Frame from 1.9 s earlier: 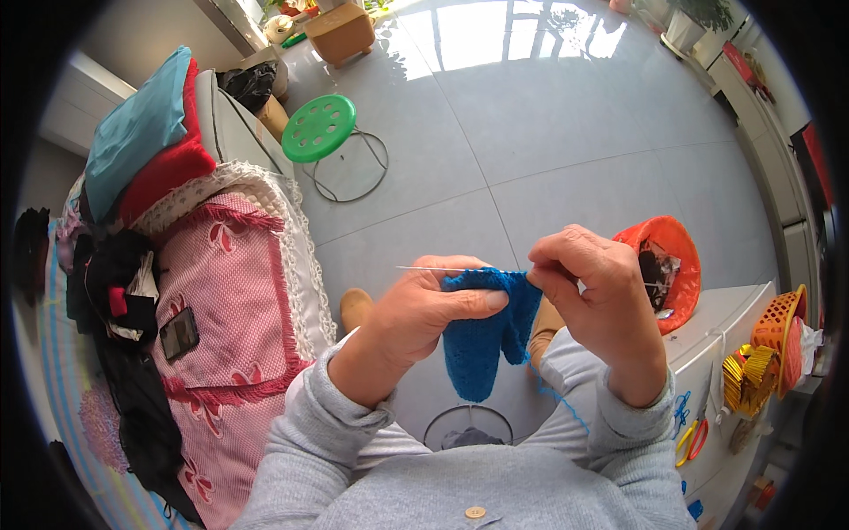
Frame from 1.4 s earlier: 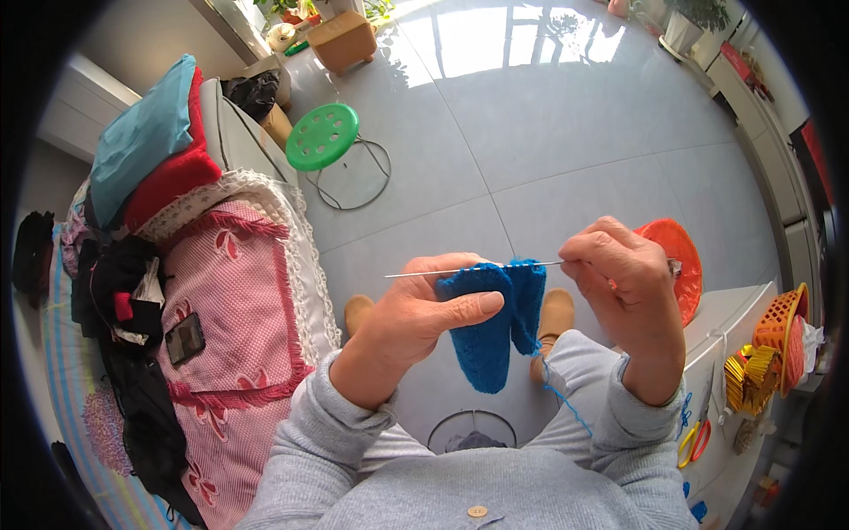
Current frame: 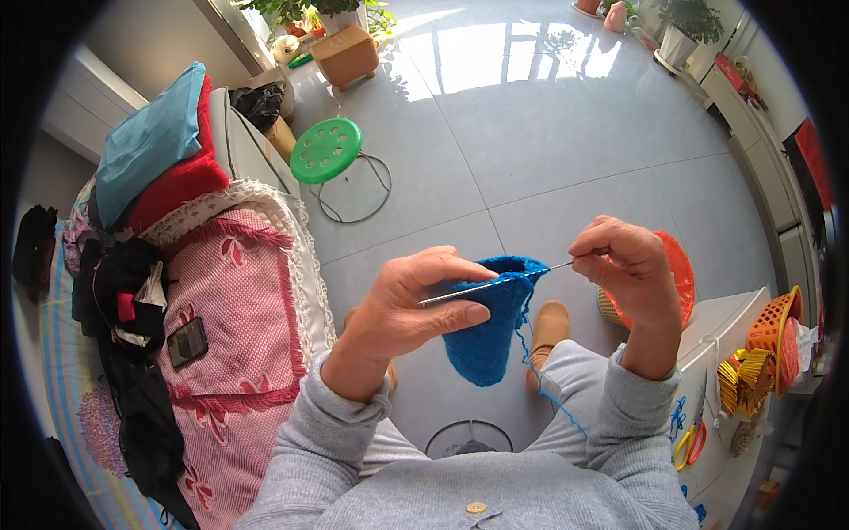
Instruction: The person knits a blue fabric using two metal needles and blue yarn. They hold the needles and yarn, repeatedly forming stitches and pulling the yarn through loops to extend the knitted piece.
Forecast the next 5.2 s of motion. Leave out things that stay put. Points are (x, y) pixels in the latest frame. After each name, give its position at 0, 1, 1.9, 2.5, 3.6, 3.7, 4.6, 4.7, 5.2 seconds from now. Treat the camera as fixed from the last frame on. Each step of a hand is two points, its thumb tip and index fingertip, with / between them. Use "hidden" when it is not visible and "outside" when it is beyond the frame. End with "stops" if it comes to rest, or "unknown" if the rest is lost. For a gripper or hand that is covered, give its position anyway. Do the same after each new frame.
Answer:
blue knitted piece: (486, 325) (445, 310) (419, 431) (417, 461) (458, 461) (466, 473) (401, 504) (394, 503) outside
metal knitting needle: (515, 278) (484, 220) (466, 361) (471, 400) (509, 410) (513, 425) (419, 491) (407, 491) (393, 519)
metal knitting needle: hidden hidden (700, 486) (674, 501) (662, 495) (663, 494) (688, 401) (682, 408) (536, 527)
left hand: (486, 314)/(493, 283) (419, 261)/(412, 245) (389, 411)/(384, 402) (389, 450)/(381, 437) (456, 447)/(449, 437) (466, 461)/(458, 453) (411, 495)/(408, 475) (400, 494)/(399, 473) outside/(397, 514)
right hand: (577, 265)/(577, 256) (629, 395)/(645, 391) (676, 501)/(676, 498) (678, 499)/(677, 499) (644, 500)/(648, 495) (643, 501)/(646, 497) (638, 435)/(638, 431) (615, 445)/(617, 441) outside

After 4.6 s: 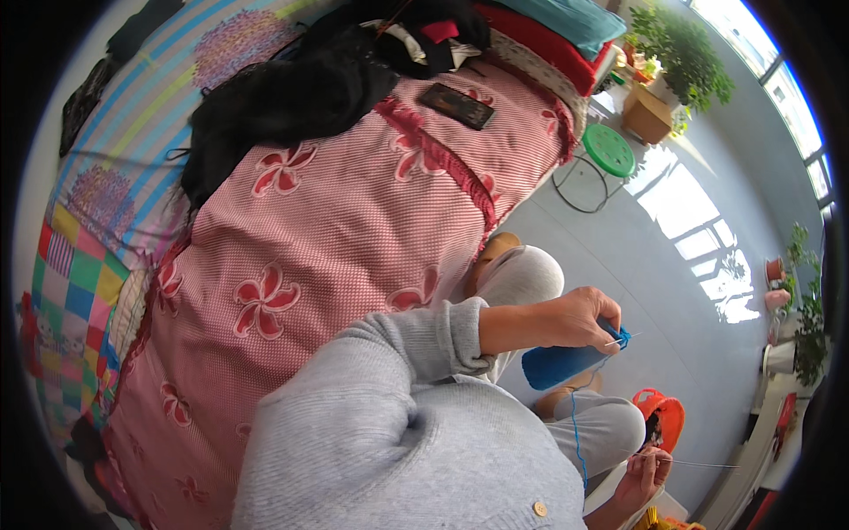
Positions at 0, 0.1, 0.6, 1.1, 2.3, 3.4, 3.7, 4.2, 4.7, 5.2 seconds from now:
blue knitted piece: (564, 362) (563, 356) (605, 376) (629, 359) (685, 321) (674, 313) (672, 313) (673, 313) (676, 312) (681, 319)
metal knitting needle: (613, 355) (607, 350) (642, 345) (659, 337) (704, 308) (693, 302) (692, 305) (692, 307) (694, 307) (698, 316)
metal knitting needle: (683, 461) (694, 448) (670, 417) (737, 465) (715, 349) (707, 346) (706, 348) (705, 353) (702, 347) (699, 343)
left hand: (615, 351)/(611, 342) (614, 345)/(611, 335) (637, 358)/(632, 348) (654, 348)/(652, 338) (704, 305)/(699, 307) (694, 296)/(688, 302) (692, 298)/(687, 303) (690, 301)/(688, 304) (689, 302)/(689, 303) (688, 313)/(693, 311)
right hand: (652, 458)/(655, 455) (655, 442)/(660, 440) (656, 421)/(659, 420) (752, 467)/(747, 460) (699, 335)/(707, 334) (705, 334)/(710, 334) (702, 335)/(708, 334) (697, 339)/(707, 336) (690, 335)/(700, 331) (684, 334)/(699, 329)

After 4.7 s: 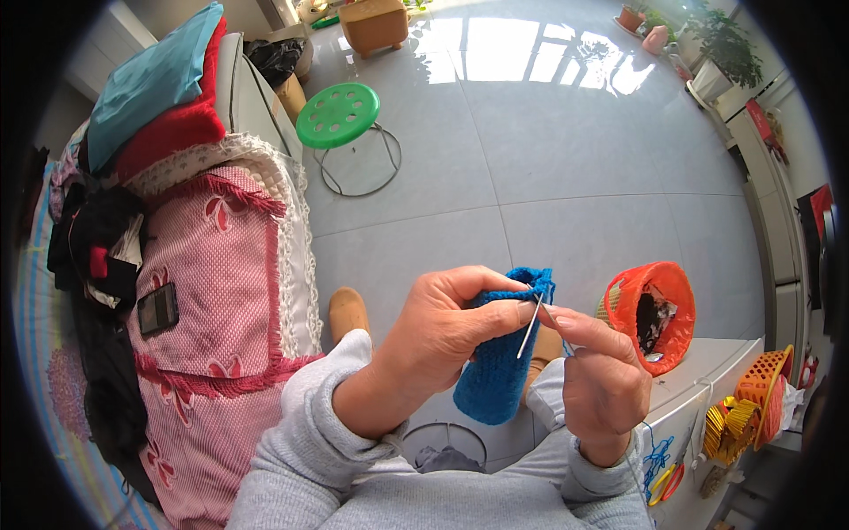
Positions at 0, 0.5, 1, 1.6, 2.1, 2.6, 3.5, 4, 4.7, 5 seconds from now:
blue knitted piece: (500, 358) (524, 350) (534, 355) (527, 373) (513, 377) (517, 379) (516, 373) (517, 368) stops
metal knitting needle: (541, 299) (563, 302) (577, 321) (572, 307) (553, 304) (552, 300) (556, 301) (561, 302) stops
metal knitting needle: (604, 371) (587, 379) (575, 398) (580, 370) (618, 372) (628, 361) (630, 366) stops
left hand: (519, 307)/(525, 297) (536, 322)/(546, 302) (553, 347)/(561, 329) (552, 316)/(554, 310) (542, 307)/(542, 301) (540, 305)/(548, 302) (542, 295)/(548, 294) (544, 303)/(546, 296) (547, 310)/(550, 305) (545, 304)/(549, 298)
right hand: (566, 355)/(577, 355) (551, 364)/(567, 362) (568, 328)/(580, 313) (624, 318)/(614, 281) (563, 322)/(580, 318) (575, 326)/(590, 320) (612, 345)/(592, 334) (599, 340)/(589, 329) (601, 339)/(594, 328) (605, 338)/(596, 330)

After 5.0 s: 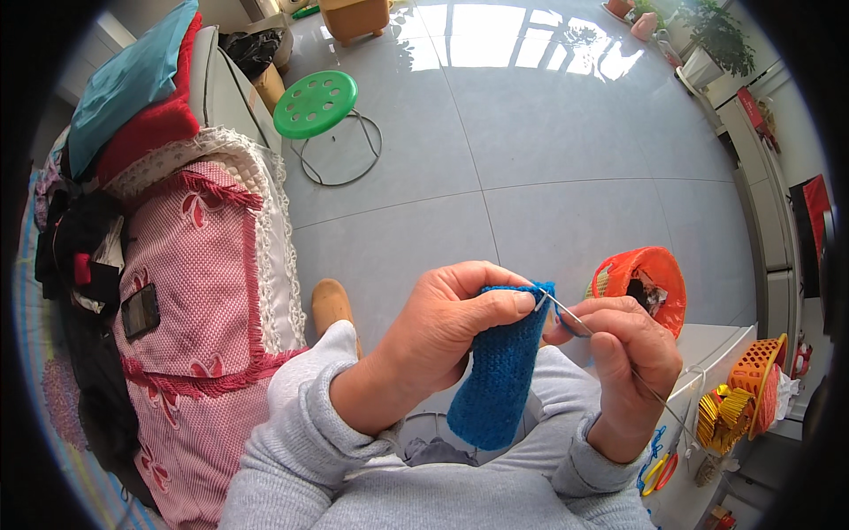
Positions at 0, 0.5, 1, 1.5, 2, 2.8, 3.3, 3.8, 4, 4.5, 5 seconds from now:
blue knitted piece: (500, 366) (499, 364) (497, 359) (499, 362) (498, 362) (501, 357) (517, 344) (520, 359) (517, 380) (523, 338) (527, 335)
metal knitting needle: (545, 295) (547, 295) (545, 300) (543, 304) (543, 302) (546, 305) (555, 292) (568, 317) (579, 329) (555, 283) (563, 285)
metal knitting needle: (621, 364) (621, 367) (620, 369) (619, 371) (618, 370) (594, 379) (579, 388) (584, 398) (592, 411) (613, 371) (612, 370)
left hand: (523, 295)/(529, 288) (524, 294)/(528, 289) (529, 304)/(529, 296) (529, 309)/(528, 300) (529, 305)/(528, 296) (529, 310)/(530, 296) (539, 311)/(542, 293) (551, 324)/(558, 316) (560, 324)/(568, 320) (545, 288)/(545, 283) (544, 296)/(550, 276)
right hand: (590, 333)/(579, 323) (585, 334)/(578, 325) (581, 333)/(576, 321) (592, 333)/(576, 326) (590, 333)/(576, 329) (545, 341)/(566, 322) (529, 361)/(572, 334) (520, 355)/(572, 280) (513, 370)/(553, 280) (563, 312)/(586, 298) (571, 330)/(593, 319)

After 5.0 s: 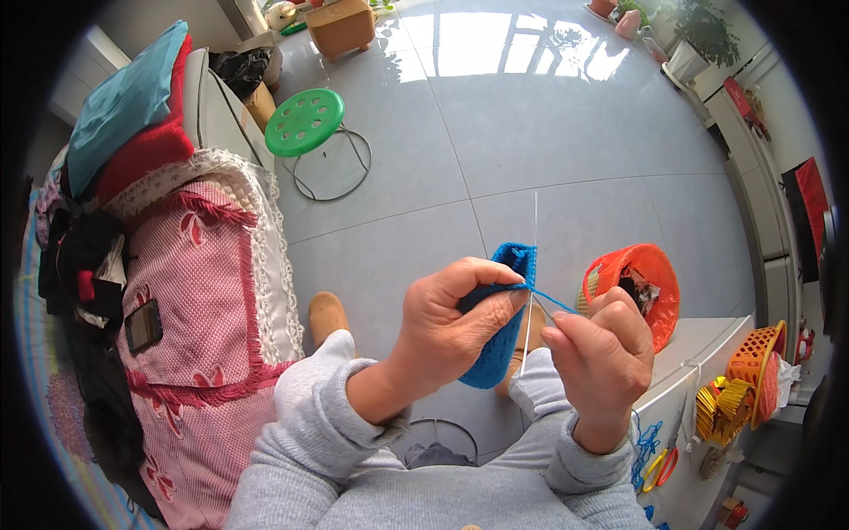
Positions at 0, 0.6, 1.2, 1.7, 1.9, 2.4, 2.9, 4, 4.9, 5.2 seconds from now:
blue knitted piece: (499, 334) (468, 373) (464, 375) (465, 368) (465, 371) (475, 371) (471, 369) (481, 358) (478, 350) (486, 339)
metal knitting needle: (532, 285) (523, 333) (522, 326) (522, 315) (526, 316) (529, 307) (526, 299) (524, 298) (526, 294) (527, 291)
metal knitting needle: (584, 364) (589, 337) (590, 323) (564, 325) (553, 325) (605, 337) (609, 335) (590, 367) (595, 358) (573, 372)
left hand: (514, 297)/(518, 278) (504, 339)/(517, 329) (503, 329)/(514, 313) (507, 321)/(512, 308) (509, 323)/(510, 309) (493, 311)/(497, 301) (492, 304)/(495, 297) (488, 295)/(494, 289) (502, 299)/(503, 295) (502, 304)/(504, 293)
right hand: (543, 328)/(561, 316) (574, 336)/(570, 330) (585, 313)/(559, 315) (575, 315)/(544, 320) (557, 323)/(537, 322) (570, 314)/(555, 313) (572, 313)/(560, 313) (533, 327)/(546, 324) (542, 327)/(552, 327) (522, 325)/(537, 319)

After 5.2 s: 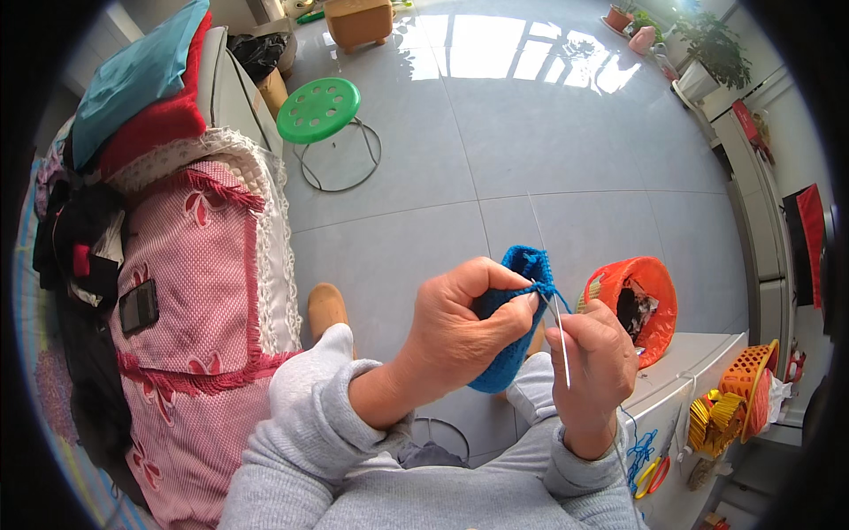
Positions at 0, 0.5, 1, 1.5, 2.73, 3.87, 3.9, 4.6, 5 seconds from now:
blue knitted piece: (509, 337) (522, 301) (519, 346) (509, 300) (489, 370) (509, 367) (509, 366) (503, 367) (500, 362)
metal knitting needle: (552, 291) (556, 299) (566, 349) (542, 278) (549, 332) (558, 294) (560, 294) (564, 310) (563, 311)
metal knitting needle: (594, 371) (573, 391) (576, 420) (584, 391) (603, 331) (619, 347) (621, 347) (633, 345) (631, 354)
left hand: (526, 303)/(529, 292) (531, 318)/(541, 309) (544, 341)/(555, 338) (524, 298)/(524, 284) (529, 327)/(535, 321) (529, 308)/(532, 299) (527, 306)/(530, 298) (517, 303)/(525, 298) (520, 302)/(525, 297)
right hand: (546, 324)/(563, 318) (527, 352)/(583, 302) (510, 373)/(549, 297) (546, 324)/(561, 314) (601, 325)/(580, 324) (582, 321)/(575, 320) (584, 320)/(576, 321) (600, 322)/(580, 331) (582, 332)/(578, 329)

